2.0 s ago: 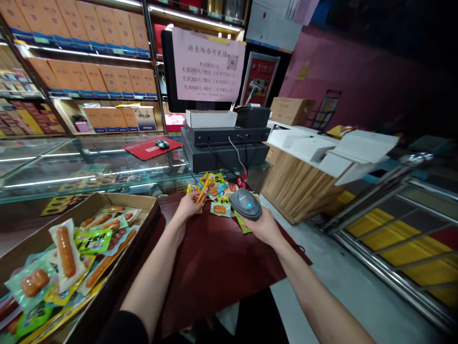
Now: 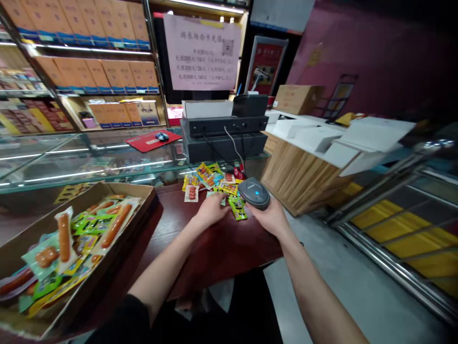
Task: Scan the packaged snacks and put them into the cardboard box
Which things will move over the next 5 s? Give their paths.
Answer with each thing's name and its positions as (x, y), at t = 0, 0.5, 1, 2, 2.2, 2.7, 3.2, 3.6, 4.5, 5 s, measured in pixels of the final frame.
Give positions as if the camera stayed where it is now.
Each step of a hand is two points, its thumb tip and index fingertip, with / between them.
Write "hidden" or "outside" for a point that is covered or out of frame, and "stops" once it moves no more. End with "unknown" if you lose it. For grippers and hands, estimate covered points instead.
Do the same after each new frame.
gray barcode scanner: (254, 193) (251, 201) (233, 205) (214, 211) (191, 216) (220, 209) (243, 204) (244, 203) (231, 203) (233, 197)
green snack packet: (238, 208) (234, 208) (203, 185) (172, 199) (102, 204) (91, 239) stops
green snack packet: (217, 199) (217, 199) (217, 199) (217, 199) (217, 199) (217, 199) (217, 199) (216, 200) (209, 184) (213, 182)
left hand: (229, 207)/(230, 197) (239, 214)/(232, 199) (210, 189)/(202, 183) (173, 199)/(168, 194) (106, 211)/(97, 205) (174, 198)/(169, 193) (226, 210)/(221, 194) (219, 201)/(218, 200) (215, 189)/(212, 184) (218, 189)/(216, 181)
right hand: (246, 204)/(247, 195) (245, 212)/(247, 204) (229, 216)/(230, 212) (212, 223)/(212, 215) (191, 228)/(191, 221) (218, 221)/(218, 213) (240, 215)/(241, 210) (242, 214)/(243, 209) (229, 215)/(228, 209) (230, 211)/(229, 205)

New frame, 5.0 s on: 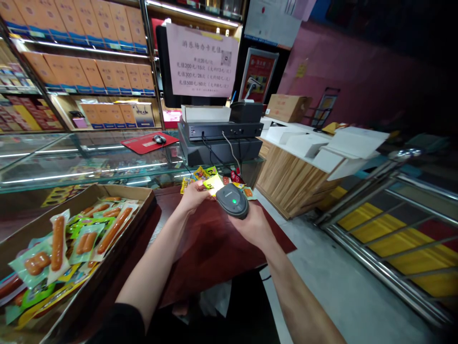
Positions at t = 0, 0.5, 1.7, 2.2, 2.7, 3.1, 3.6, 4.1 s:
gray barcode scanner: (233, 200) (173, 185) (207, 168) (205, 181) (203, 182) (202, 181) (219, 167) (225, 163)
green snack packet: (213, 184) (111, 193) hidden hidden hidden hidden hidden hidden
yellow mini sausage packet: hidden hidden (187, 188) (185, 181) (187, 183) (159, 182) hidden hidden
left hand: (219, 191)/(215, 184) (121, 196)/(113, 191) (189, 193)/(187, 189) (188, 180)/(185, 179) (190, 182)/(188, 180) (162, 183)/(157, 179) (151, 187)/(142, 180) (196, 177)/(190, 173)
right hand: (230, 213)/(229, 208) (172, 202)/(171, 196) (204, 179)/(202, 175) (205, 191)/(201, 185) (205, 192)/(201, 187) (202, 192)/(197, 185) (215, 179)/(211, 171) (223, 174)/(219, 167)

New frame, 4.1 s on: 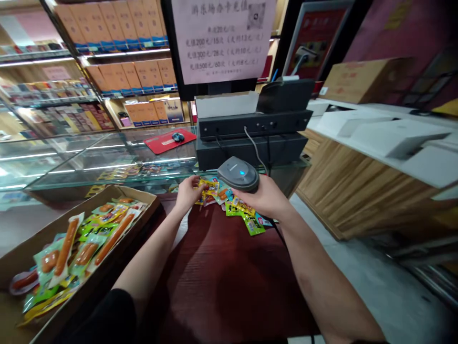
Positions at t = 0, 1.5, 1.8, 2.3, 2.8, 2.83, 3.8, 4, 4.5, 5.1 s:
gray barcode scanner: (238, 175) (228, 183) (220, 189) (221, 187) (230, 182) (230, 182) (222, 189) (221, 193) (221, 193) (217, 193)
yellow mini sausage packet: (207, 186) (201, 179) (182, 187) (131, 219) (74, 253) stops
yellow mini sausage packet: hidden hidden (199, 195) (199, 195) (199, 195) (199, 195) (197, 191) (199, 194) (200, 195) (136, 193)
left hand: (206, 185)/(201, 179) (204, 183)/(198, 182) (182, 192)/(176, 190) (80, 216)/(77, 211) (193, 198)/(187, 190) (196, 197)/(189, 189) (201, 193)/(197, 185) (205, 196)/(200, 187) (204, 198)/(201, 188) (138, 200)/(133, 188)
right hand: (233, 191)/(230, 179) (224, 197)/(221, 187) (217, 203)/(216, 193) (218, 201)/(217, 193) (227, 195)/(225, 185) (227, 196)/(225, 186) (220, 203)/(217, 193) (218, 205)/(216, 196) (218, 206)/(215, 197) (215, 208)/(212, 198)

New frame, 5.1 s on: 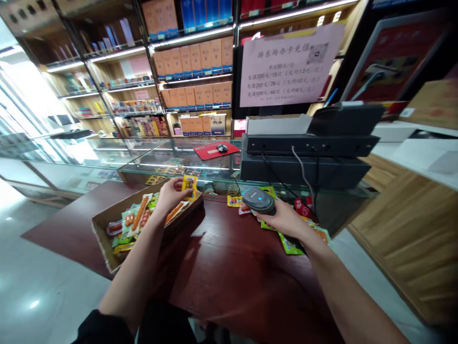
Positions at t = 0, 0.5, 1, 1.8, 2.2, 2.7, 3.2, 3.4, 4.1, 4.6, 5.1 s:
gray barcode scanner: (258, 201) (271, 195) (287, 190) (280, 193) (267, 199) (251, 209) (252, 209) (252, 208) (259, 205) (269, 200) (264, 203)
yellow mini sausage packet: (190, 186) (177, 198) (165, 209) stops
green snack packet: hidden hidden hidden hidden (241, 201) (225, 204) (227, 205) (218, 201) hidden hidden hidden
left hand: (195, 191)/(190, 182) (193, 195)/(188, 187) (246, 206)/(242, 199) (257, 210)/(260, 206) (237, 208)/(237, 207) (229, 207)/(227, 202) (230, 208)/(229, 203) (221, 204)/(219, 199) (186, 198)/(184, 191) (239, 206)/(237, 199) (234, 217)/(242, 211)
right hand: (256, 212)/(253, 204) (265, 207)/(264, 198) (280, 203)/(280, 195) (276, 205)/(275, 198) (263, 212)/(262, 203) (250, 222)/(247, 209) (250, 222)/(247, 210) (250, 222)/(247, 210) (256, 217)/(254, 208) (265, 212)/(264, 202) (260, 215)/(259, 206)

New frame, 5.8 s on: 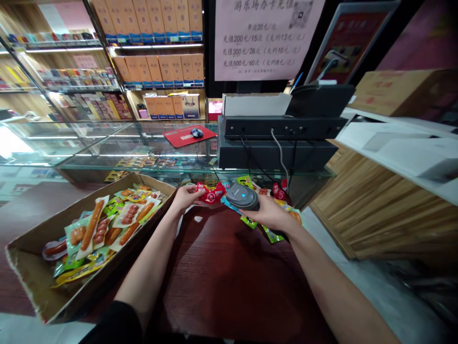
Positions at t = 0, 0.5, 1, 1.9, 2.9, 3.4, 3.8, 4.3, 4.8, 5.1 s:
gray barcode scanner: (243, 198) (241, 198) (236, 201) (253, 199) (207, 193) (211, 196) (201, 201) (171, 207) (243, 213) (288, 220)
red curved sausage packet: (211, 193) (213, 193) (190, 190) (111, 218) stops
yellow mini sausage packet: (211, 191) (211, 191) (211, 191) (210, 192) (201, 186) (205, 185) (179, 177) (128, 185) (147, 202) (147, 202)
left hand: (208, 191)/(204, 191) (208, 189)/(203, 189) (183, 190)/(178, 188) (204, 191)/(202, 187) (197, 191)/(190, 190) (200, 192)/(194, 191) (169, 186)/(164, 188) (111, 189)/(114, 190) (200, 196)/(196, 197) (231, 202)/(231, 196)
right hand: (241, 211)/(239, 202) (239, 211)/(237, 201) (234, 215)/(231, 203) (248, 215)/(246, 202) (194, 201)/(199, 207) (197, 203)/(202, 209) (186, 211)/(192, 214) (156, 221)/(165, 225) (227, 220)/(230, 225) (271, 224)/(271, 231)

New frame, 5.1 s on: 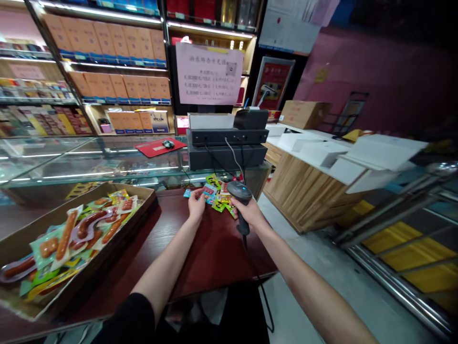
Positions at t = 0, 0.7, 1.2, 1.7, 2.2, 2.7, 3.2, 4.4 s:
gray barcode scanner: (240, 194) (232, 197) (210, 198) (211, 197) (184, 201) (184, 200) (252, 200) (207, 206)
blue snack packet: (198, 194) (202, 203) (194, 196) (192, 194) (124, 182) (114, 210) (103, 239) (103, 239)
yellow mini sausage packet: (225, 189) (225, 189) (225, 189) (225, 189) (225, 189) (225, 189) (225, 189) (187, 204)
left hand: (203, 194)/(203, 190) (202, 206)/(198, 200) (201, 199)/(194, 194) (201, 199)/(195, 194) (121, 183)/(122, 181) (134, 189)/(136, 188) (222, 194)/(218, 191) (182, 200)/(182, 197)
right hand: (230, 198)/(231, 204) (223, 201)/(224, 205) (201, 206)/(204, 210) (202, 204)/(204, 210) (174, 211)/(179, 215) (173, 209)/(179, 216) (241, 204)/(243, 210) (199, 213)/(202, 219)

